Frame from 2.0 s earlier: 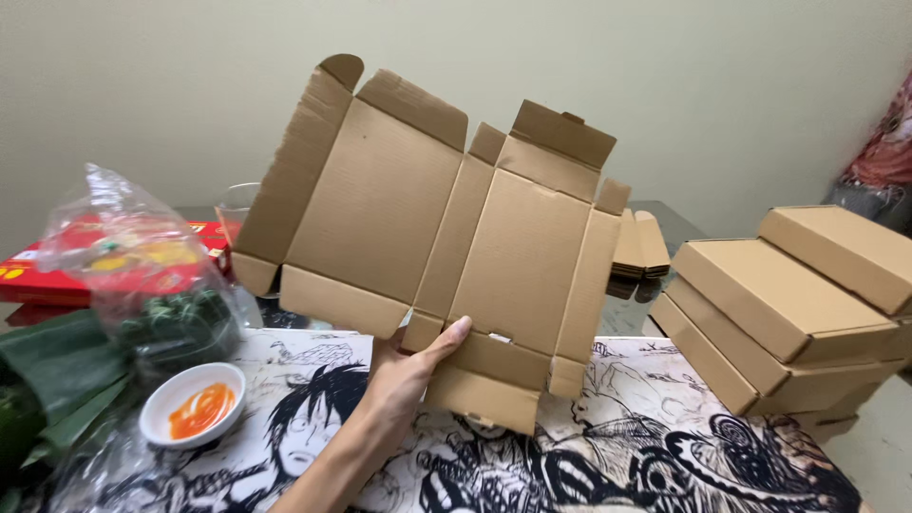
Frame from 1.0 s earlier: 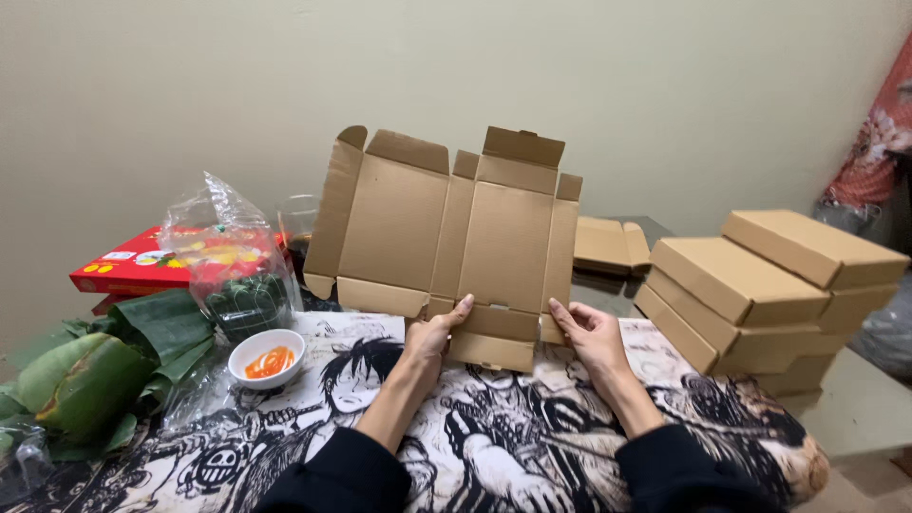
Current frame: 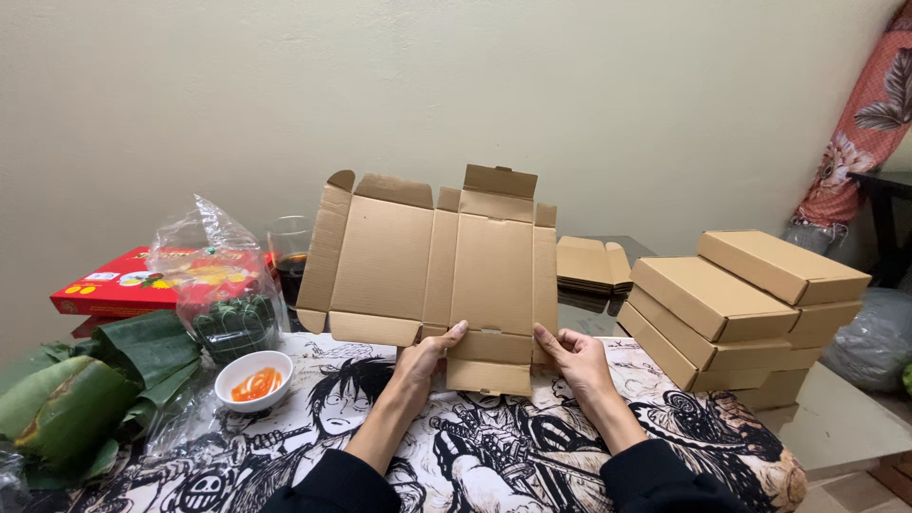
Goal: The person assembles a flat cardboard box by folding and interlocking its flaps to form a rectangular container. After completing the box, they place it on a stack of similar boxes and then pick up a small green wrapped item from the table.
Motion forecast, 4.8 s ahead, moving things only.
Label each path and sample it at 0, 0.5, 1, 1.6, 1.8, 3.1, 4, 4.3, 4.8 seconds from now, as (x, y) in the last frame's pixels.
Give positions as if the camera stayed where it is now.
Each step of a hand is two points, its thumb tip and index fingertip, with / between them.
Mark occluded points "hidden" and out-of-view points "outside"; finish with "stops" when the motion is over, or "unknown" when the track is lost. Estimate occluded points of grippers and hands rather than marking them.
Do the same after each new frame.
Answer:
flat brown cardboard box blank: (439, 271) (443, 267) (444, 267) (446, 271) (431, 262) (469, 239) (483, 249) stops
left hand: (471, 333)/(450, 342) (473, 334)/(451, 344) (485, 341)/(457, 336) (490, 353)/(458, 347) (478, 343)/(443, 338) (460, 314)/(454, 312) (448, 306)/(456, 313) (445, 312)/(438, 315) (448, 307)/(449, 320)
right hand: (530, 328)/(537, 353) (518, 336)/(524, 349) (521, 329)/(526, 338) (506, 343)/(520, 352) (507, 354)/(512, 355) (553, 322)/(554, 327) (573, 313)/(569, 322) (572, 315)/(570, 328) (557, 321)/(563, 326)

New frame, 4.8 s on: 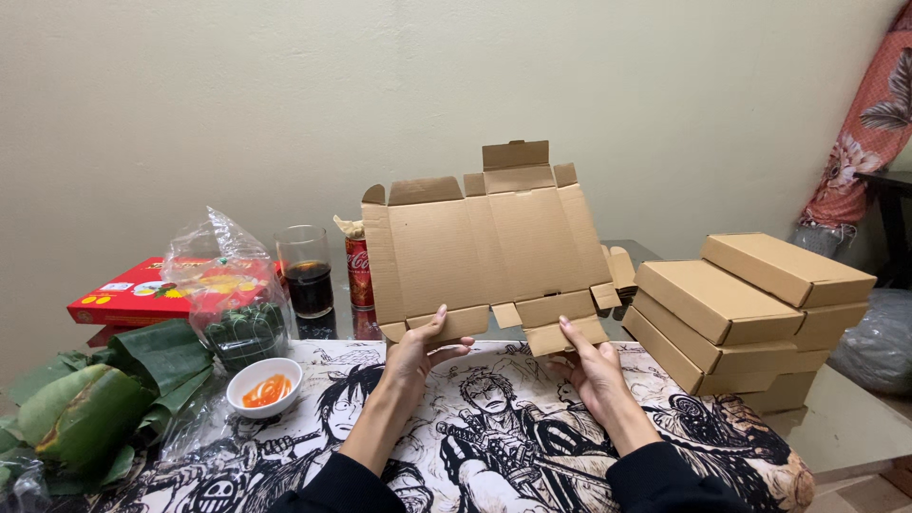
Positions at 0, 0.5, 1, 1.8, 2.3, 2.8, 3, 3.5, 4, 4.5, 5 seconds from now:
flat brown cardboard box blank: (489, 251) (495, 257) (506, 251) (505, 262) (507, 273) (510, 258) (513, 252) (524, 260) (542, 271) (533, 269) (536, 275)
left hand: (451, 314)/(452, 327) (447, 314)/(437, 316) (444, 320)/(434, 319) (467, 347)/(441, 340) (482, 345)/(447, 344) (477, 344)/(448, 335) (477, 343)/(449, 332) (482, 348)/(447, 336) (491, 352)/(463, 341) (495, 349)/(463, 340) (499, 350)/(461, 345)
right hand: (559, 326)/(565, 331) (569, 320)/(580, 331) (575, 318)/(588, 340) (579, 318)/(587, 334) (571, 324)/(578, 339) (564, 319)/(566, 341) (562, 325)/(556, 343) (578, 317)/(559, 338) (551, 323)/(540, 360) (547, 324)/(551, 328) (551, 328)/(560, 336)

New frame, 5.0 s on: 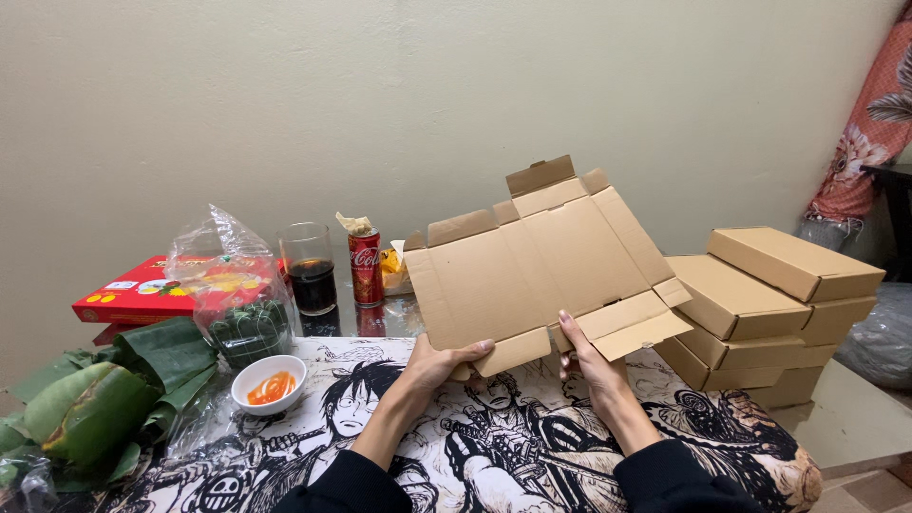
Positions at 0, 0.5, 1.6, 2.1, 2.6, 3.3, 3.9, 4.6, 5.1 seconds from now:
flat brown cardboard box blank: (540, 271) (541, 272) (547, 264) (531, 252) (530, 241) (533, 236) (518, 229) (517, 226) (513, 232)
left hand: (504, 346)/(465, 342) (513, 348)/(469, 345) (485, 333)/(475, 342) (502, 357)/(469, 343) (504, 360)/(476, 338) (493, 354)/(476, 329) (475, 343)/(458, 335) (475, 335)/(462, 338) (472, 327)/(465, 327)
right hand: (555, 324)/(565, 332) (542, 337)/(542, 345) (538, 343)/(545, 342) (540, 334)/(538, 339) (536, 337)/(532, 335) (572, 315)/(565, 321) (549, 325)/(554, 328) (554, 320)/(558, 323) (567, 319)/(569, 321)

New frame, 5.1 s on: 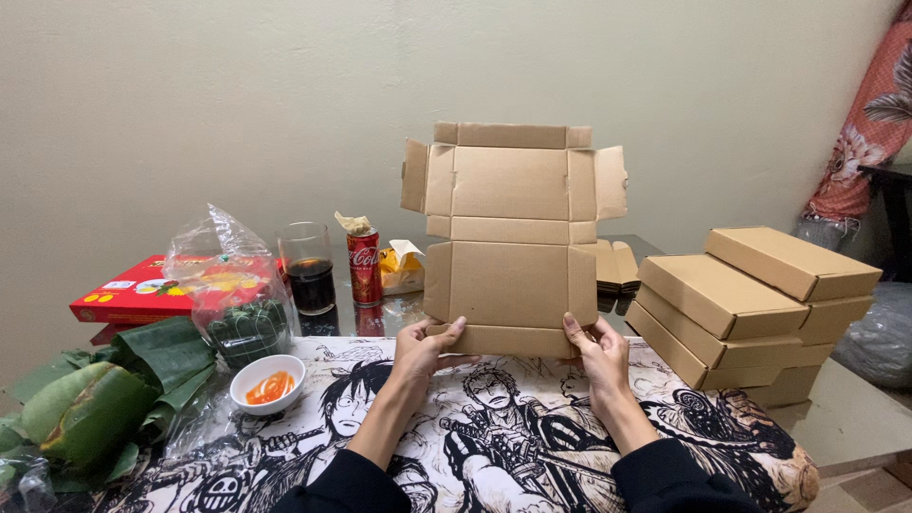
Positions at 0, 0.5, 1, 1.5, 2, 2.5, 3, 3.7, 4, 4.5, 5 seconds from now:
flat brown cardboard box blank: (512, 231) (505, 224) (497, 224) (496, 251) (499, 224) (501, 227) (498, 245) stops
left hand: (471, 325)/(463, 326) (475, 334)/(462, 331) (472, 336)/(460, 332) (474, 348)/(464, 341) (474, 340)/(465, 333) (476, 342)/(467, 337) (468, 332)/(461, 328) (458, 324)/(451, 320) (474, 334)/(470, 330) (472, 335)/(469, 327) (461, 323)/(458, 317)
right hand: (565, 318)/(568, 320) (566, 317)/(571, 326) (567, 319)/(569, 326) (575, 319)/(577, 330) (572, 317)/(573, 329) (565, 316)/(569, 331) (567, 317)/(574, 330) (547, 327)/(555, 339) (567, 313)/(575, 328) (565, 315)/(571, 326) (546, 330)/(553, 338)

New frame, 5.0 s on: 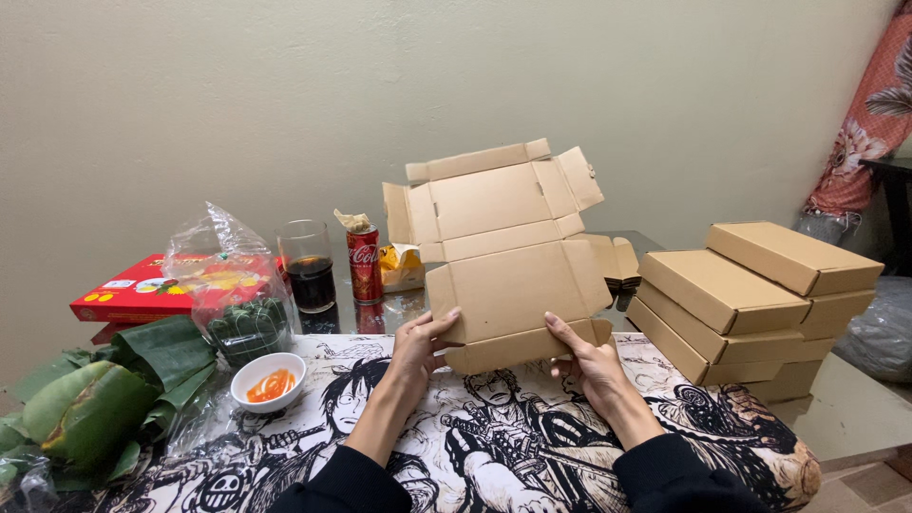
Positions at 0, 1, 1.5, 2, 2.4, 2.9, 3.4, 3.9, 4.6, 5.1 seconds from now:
flat brown cardboard box blank: (502, 244) (486, 253) (473, 271) (459, 262) (451, 258) (447, 262) (444, 255) (462, 257) (500, 260) (505, 263)
left hand: (460, 320)/(458, 315) (474, 329)/(470, 332) (489, 352)/(481, 348) (471, 327)/(473, 335) (462, 316)/(466, 321) (480, 332)/(472, 324) (477, 328)/(467, 321) (474, 335)/(458, 315) (419, 289)/(411, 306) (422, 293)/(414, 308)
right hand: (545, 327)/(553, 335) (543, 330)/(552, 332) (551, 316)/(555, 328) (535, 326)/(535, 330) (535, 332)/(536, 338) (538, 332)/(537, 333) (537, 328)/(538, 351) (553, 317)/(555, 331) (604, 308)/(607, 320) (572, 311)/(580, 324)

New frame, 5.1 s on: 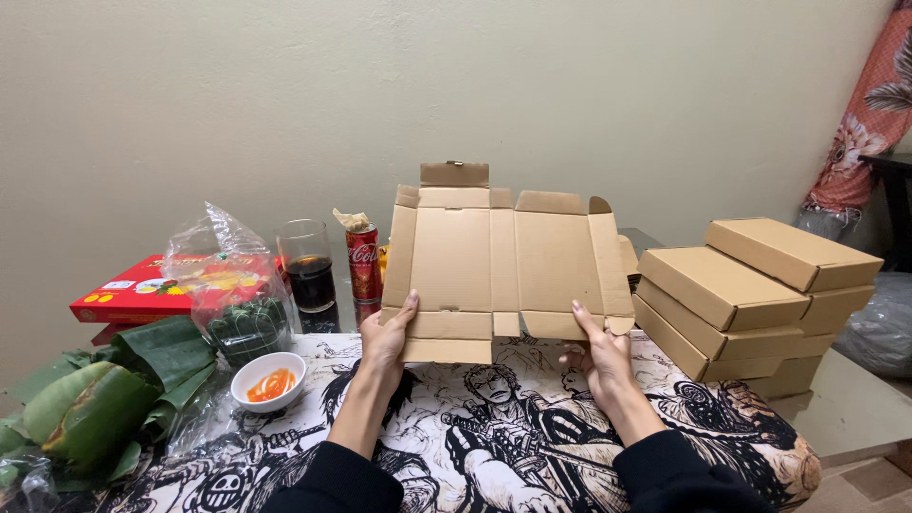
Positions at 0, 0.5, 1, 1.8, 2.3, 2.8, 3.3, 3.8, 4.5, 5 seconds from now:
flat brown cardboard box blank: (503, 261) (519, 270) (522, 269) (527, 271) (529, 276) (532, 272) (521, 255) (514, 254) (487, 256) (473, 224)
left hand: (420, 292)/(412, 306) (454, 324)/(442, 325) (469, 338)/(453, 332) (475, 336)/(447, 329) (489, 347)/(460, 332) (505, 388)/(480, 341) (492, 378)/(468, 342) (492, 356)/(469, 335) (491, 380)/(478, 351) (478, 340)/(472, 338)
right hand: (570, 309)/(579, 322) (587, 310)/(599, 329) (562, 314)/(572, 320) (538, 337)/(546, 341) (528, 342)/(538, 339) (537, 340)/(548, 325) (523, 351)/(528, 350) (525, 346)/(523, 347) (556, 307)/(563, 319) (552, 315)/(551, 324)

